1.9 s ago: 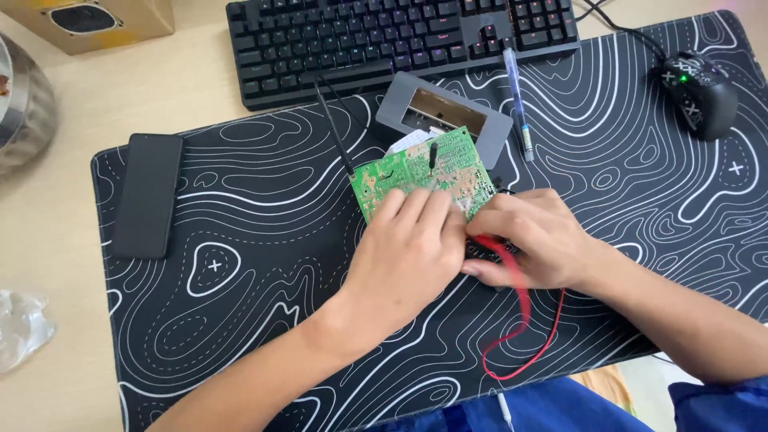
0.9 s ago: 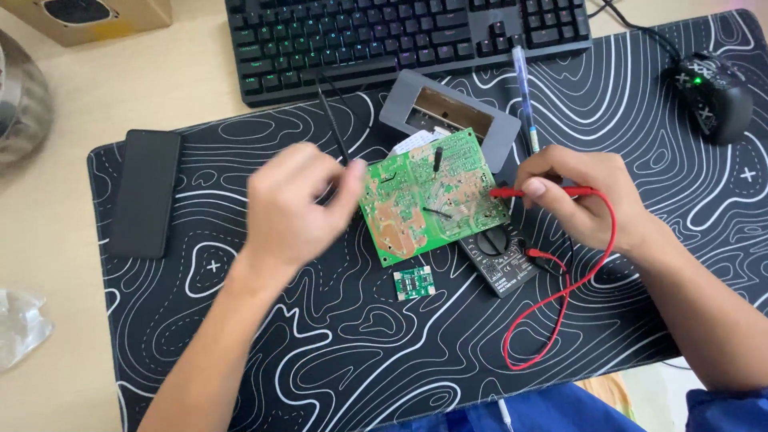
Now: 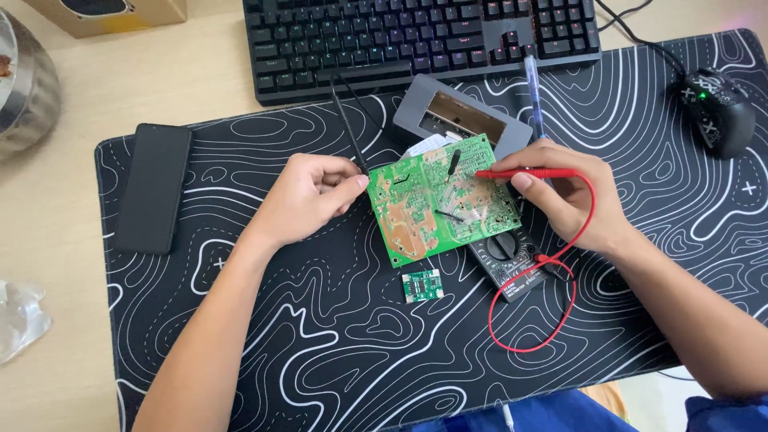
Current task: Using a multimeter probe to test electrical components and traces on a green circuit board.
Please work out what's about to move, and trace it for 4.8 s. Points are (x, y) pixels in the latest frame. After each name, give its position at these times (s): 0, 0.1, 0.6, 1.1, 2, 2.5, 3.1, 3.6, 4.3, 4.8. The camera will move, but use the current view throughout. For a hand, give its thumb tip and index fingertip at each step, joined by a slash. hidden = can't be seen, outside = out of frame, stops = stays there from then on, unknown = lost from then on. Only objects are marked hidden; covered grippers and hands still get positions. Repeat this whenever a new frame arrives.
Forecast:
red multimeter probe: (518, 174) (517, 173) (527, 163) (527, 162) (521, 166) (528, 160) (519, 172) (531, 158) (525, 164) (525, 164)
right hand: (514, 172)/(495, 170) (515, 169)/(496, 165) (524, 163)/(505, 158) (526, 162)/(506, 157) (517, 163)/(499, 159) (526, 158)/(508, 154) (513, 172)/(495, 170) (527, 158)/(512, 155) (521, 161)/(500, 159) (522, 162)/(503, 159)

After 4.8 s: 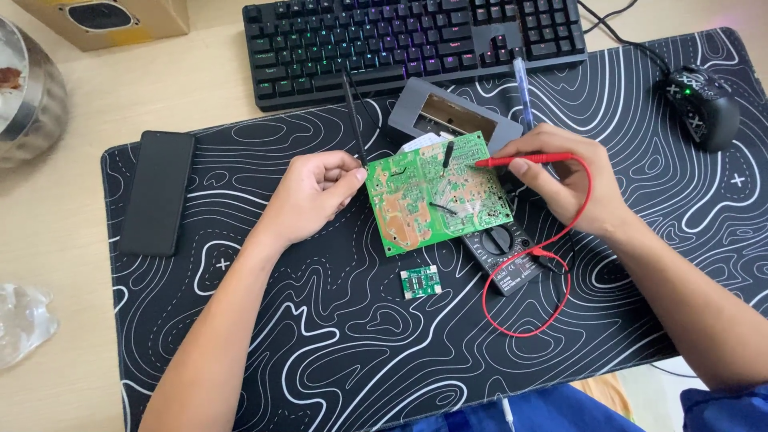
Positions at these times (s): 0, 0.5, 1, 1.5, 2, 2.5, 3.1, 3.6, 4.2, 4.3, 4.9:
red multimeter probe: (517, 160) (522, 157) (524, 155) (526, 153) (532, 147) (546, 49) (540, 52) (547, 56) (552, 47) (554, 47) (523, 136)
right hand: (515, 158)/(496, 155) (519, 156)/(505, 154) (520, 154)/(506, 152) (520, 152)/(507, 150) (529, 147)/(515, 144) (530, 66)/(525, 49) (517, 74)/(520, 58) (522, 88)/(528, 62) (518, 75)/(532, 57) (521, 76)/(533, 56) (520, 112)/(506, 140)

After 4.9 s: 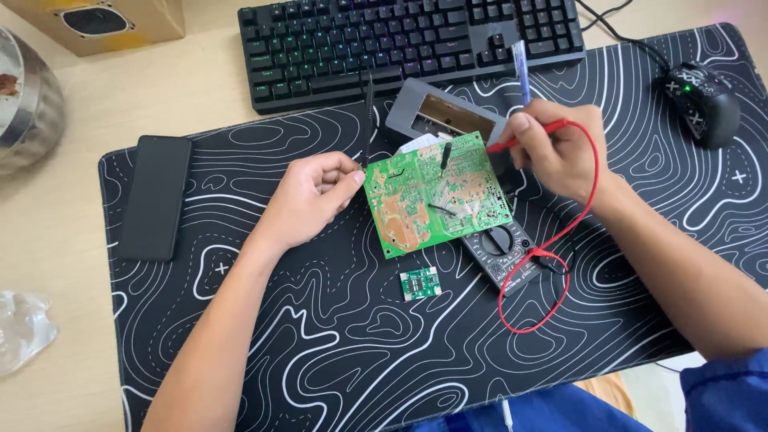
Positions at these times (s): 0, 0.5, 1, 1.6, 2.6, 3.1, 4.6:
right hand: (518, 113)/(504, 141) (517, 110)/(501, 146) (531, 97)/(509, 136) (525, 103)/(500, 139) (511, 111)/(488, 137) (505, 121)/(486, 147) (509, 121)/(488, 151)

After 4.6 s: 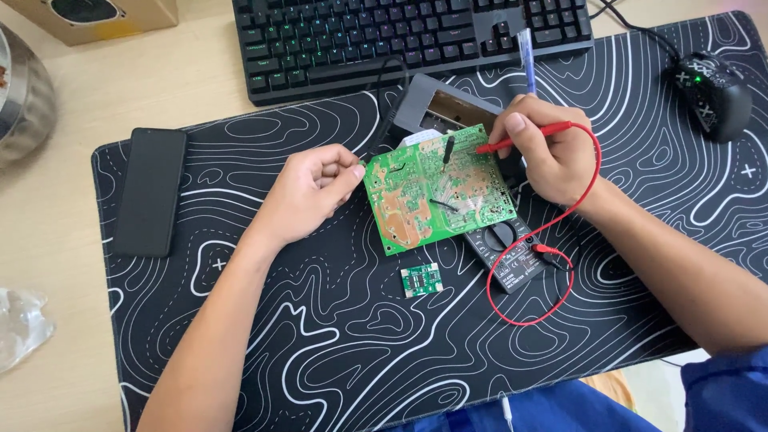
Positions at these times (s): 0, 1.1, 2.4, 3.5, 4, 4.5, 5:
red multimeter probe: (518, 138) (516, 139) (569, 36) (486, 224) (400, 224) (369, 196) (364, 196)
left hand: (355, 173)/(368, 176) (355, 172)/(369, 175) (361, 167)/(364, 156) (468, 247)/(452, 210) (421, 211)/(429, 204) (401, 186)/(404, 186) (394, 186)/(402, 183)
right hand: (511, 113)/(489, 144) (508, 114)/(487, 145) (566, 15)/(554, 25) (447, 220)/(452, 218) (467, 208)/(472, 190) (495, 201)/(486, 180) (540, 123)/(562, 143)

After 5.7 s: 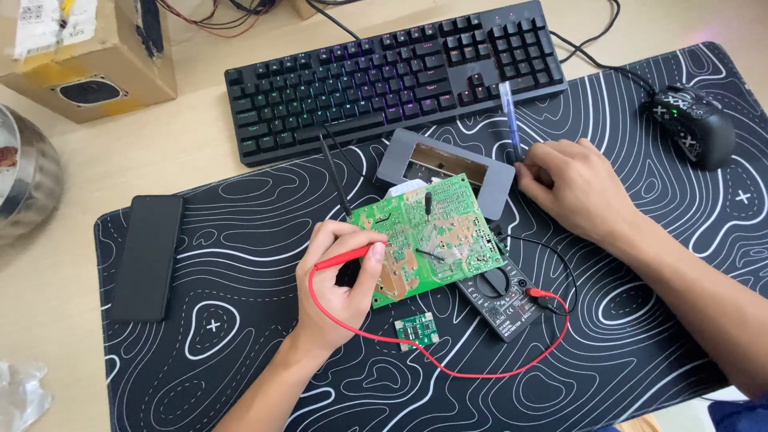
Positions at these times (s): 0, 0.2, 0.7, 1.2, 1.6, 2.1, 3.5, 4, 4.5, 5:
right hand: (519, 170)/(541, 183) (514, 171)/(541, 183) (518, 171)/(532, 181) (520, 173)/(534, 181) (519, 169)/(526, 177) (511, 175)/(531, 175) (508, 177)/(514, 181) (505, 195)/(518, 188) (507, 199)/(518, 183) (507, 198)/(527, 192)

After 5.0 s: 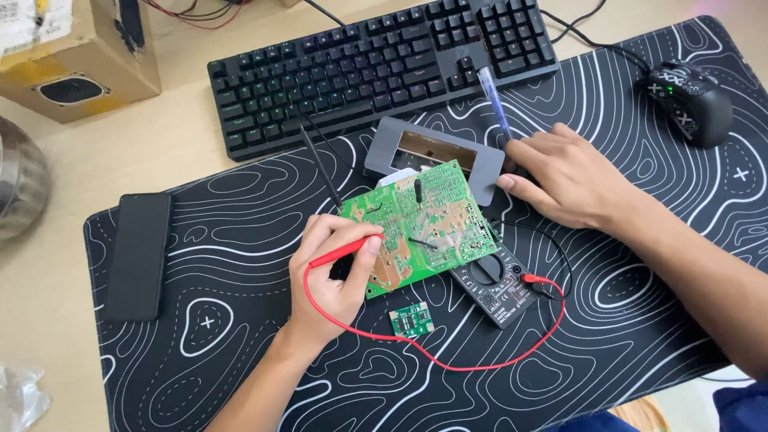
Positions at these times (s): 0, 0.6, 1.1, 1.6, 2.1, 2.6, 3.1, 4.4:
red multimeter probe: (343, 250) (338, 247) (342, 250) (342, 252) (339, 255) (333, 265) (329, 282) (309, 267)
left hand: (373, 240)/(381, 232) (371, 234)/(378, 227) (372, 237)/(381, 233) (373, 241)/(382, 237) (371, 243)/(378, 253) (364, 252)/(368, 249) (358, 261)/(368, 253) (332, 234)/(340, 241)
right hand: (502, 184)/(522, 177) (498, 180)/(509, 171) (483, 217)/(508, 206) (491, 251)/(495, 208) (487, 262)/(481, 215) (493, 266)/(483, 222) (494, 261)/(481, 221) (494, 258)/(480, 218)

